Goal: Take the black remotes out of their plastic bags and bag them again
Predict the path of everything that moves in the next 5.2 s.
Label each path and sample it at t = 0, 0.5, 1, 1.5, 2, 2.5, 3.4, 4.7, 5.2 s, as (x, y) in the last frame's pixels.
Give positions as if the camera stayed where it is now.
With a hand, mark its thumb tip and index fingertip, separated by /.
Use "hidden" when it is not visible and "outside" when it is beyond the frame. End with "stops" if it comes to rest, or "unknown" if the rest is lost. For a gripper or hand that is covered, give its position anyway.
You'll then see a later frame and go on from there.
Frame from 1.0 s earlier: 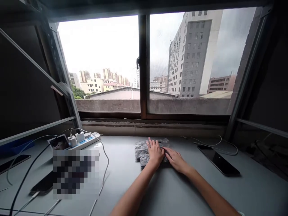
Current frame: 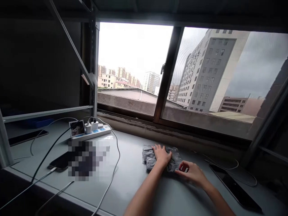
black remote control: hidden (155, 167) (142, 164) (130, 156) (132, 159) (139, 157) (154, 157) (159, 160) (159, 155)
black remote in plastic bag: hidden (153, 151) (139, 148) (129, 142) (131, 141) stops
clear plastic bag: hidden (157, 167) (146, 163) (133, 155) (134, 158) (141, 157) (157, 157) (164, 162) (165, 157)
left hand: (171, 152)/(164, 147) (175, 158)/(167, 149) (157, 148)/(151, 142) (146, 139)/(146, 135) (160, 152)/(153, 147) (164, 153)/(164, 156) (175, 169)/(168, 157) (178, 173)/(174, 161) (170, 165)/(173, 157)
right hand: (176, 170)/(179, 171) (169, 171)/(175, 174) (174, 163)/(175, 166) (171, 167)/(170, 169) (180, 164)/(177, 160) (180, 165)/(177, 161) (177, 164)/(175, 161) (177, 166)/(176, 170) (177, 162)/(176, 165)

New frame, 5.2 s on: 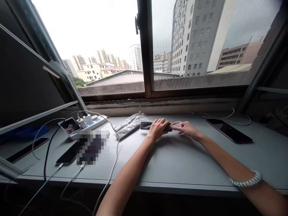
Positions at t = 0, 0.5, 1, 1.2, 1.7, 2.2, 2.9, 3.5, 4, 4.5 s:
black remote control: (156, 127) (159, 124) (164, 124) (165, 123) (177, 117) (168, 122) (161, 123) (161, 123) (161, 125) (159, 123)
clear plastic bag: (161, 127) (161, 123) (154, 127) (153, 126) (150, 125) (150, 124) (168, 132) (180, 115) (186, 122) (204, 129)
left hand: (168, 132)/(169, 124) (162, 130)/(163, 123) (159, 130)/(158, 125) (159, 129)/(157, 125) (159, 125)/(154, 123) (157, 119)/(152, 120) (174, 137)/(170, 124) (161, 124)/(157, 118) (160, 125)/(157, 129) (161, 126)/(159, 129)
right hand: (171, 128)/(172, 130) (171, 127)/(171, 129) (178, 123)/(177, 124) (179, 121)/(178, 122) (188, 114)/(186, 117) (179, 120)/(178, 120) (175, 123)/(174, 126) (196, 115)/(192, 116) (197, 123)/(197, 120) (183, 130)/(181, 127)

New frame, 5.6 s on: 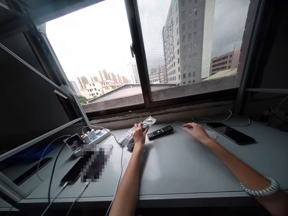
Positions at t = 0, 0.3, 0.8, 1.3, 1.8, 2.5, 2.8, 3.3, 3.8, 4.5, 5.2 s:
black remote control: (137, 137) (153, 137) (158, 140) (158, 141) (159, 137) (160, 133) (164, 129) (176, 124) (171, 132) (166, 135) (167, 136)
clear plastic bag: (142, 130) (160, 133) (164, 135) (163, 137) (164, 135) (165, 133) (165, 130) (158, 128) (160, 127) (161, 125) (172, 132)
left hand: (148, 128)/(143, 125) (166, 134)/(162, 128) (172, 138)/(168, 130) (173, 139)/(169, 131) (168, 140)/(162, 135) (166, 138)/(164, 131) (161, 135)/(160, 129) (152, 129)/(151, 128) unknown
right hand: (184, 129)/(183, 128) (178, 129)/(176, 129) (181, 124)/(181, 126) (178, 127)/(177, 130) (184, 124)/(179, 127) (177, 131)/(177, 134) (178, 127)/(177, 129) (189, 119)/(187, 121) (183, 125)/(182, 126) (176, 136)/(177, 128) (175, 129)/(176, 120)

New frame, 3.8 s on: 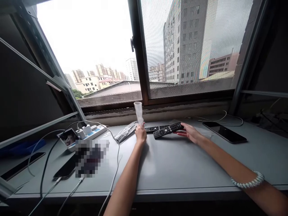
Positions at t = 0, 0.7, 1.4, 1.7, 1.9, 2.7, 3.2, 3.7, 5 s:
black remote control: (168, 130) (163, 132) stops
clear plastic bag: (157, 124) (159, 123) (168, 130) (165, 127) (169, 117) (190, 124) (189, 123) stops
right hand: (180, 124)/(179, 124) (172, 134)/(173, 126) (172, 126)/(173, 118) (174, 126)/(174, 121) (185, 118)/(184, 118) (190, 123)/(188, 120) (194, 122)/(190, 120) (188, 127)/(184, 127) (190, 127)/(188, 121)

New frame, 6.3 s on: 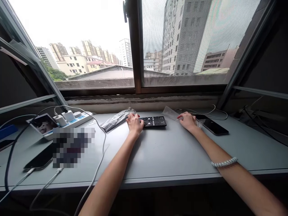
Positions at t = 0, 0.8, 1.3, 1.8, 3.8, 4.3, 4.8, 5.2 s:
left hand: (141, 119)/(139, 118) (141, 120)/(140, 119) (137, 119)/(136, 117) (138, 119)/(137, 117) (141, 118)/(140, 118) (141, 118)/(139, 119) (138, 118)/(137, 117) (128, 121)/(125, 118)
right hand: (182, 120)/(178, 119) (173, 120)/(175, 117) (175, 119)/(175, 119) stops

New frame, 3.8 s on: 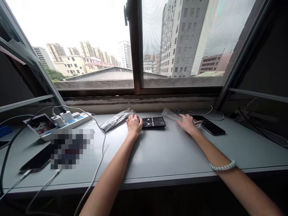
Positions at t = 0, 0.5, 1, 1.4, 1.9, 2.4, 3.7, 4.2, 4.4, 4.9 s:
black remote control: (116, 124) (116, 124) (116, 124) (118, 124) (118, 125) (140, 121) (144, 122) (145, 121) (144, 120) (153, 117)
clear plastic bag: (118, 122) (118, 122) (118, 122) (121, 122) (121, 122) (147, 118) (150, 122) (149, 121) (149, 121) (148, 118)
left hand: (140, 118)/(139, 119) (140, 119)/(139, 119) (137, 119)/(136, 117) (128, 122)/(124, 118) (123, 123)/(123, 118) (146, 124)/(149, 114) (155, 125)/(154, 116) (155, 125)/(157, 116) (153, 124)/(155, 115) (147, 122)/(151, 113)
right hand: (178, 120)/(179, 116) (177, 120)/(178, 117) (178, 119)/(177, 117) (176, 120)/(175, 119) (173, 117)/(170, 116) (167, 115)/(164, 114) (164, 120)/(161, 123) (162, 122)/(160, 124) (162, 122)/(159, 123) (166, 117)/(165, 118)

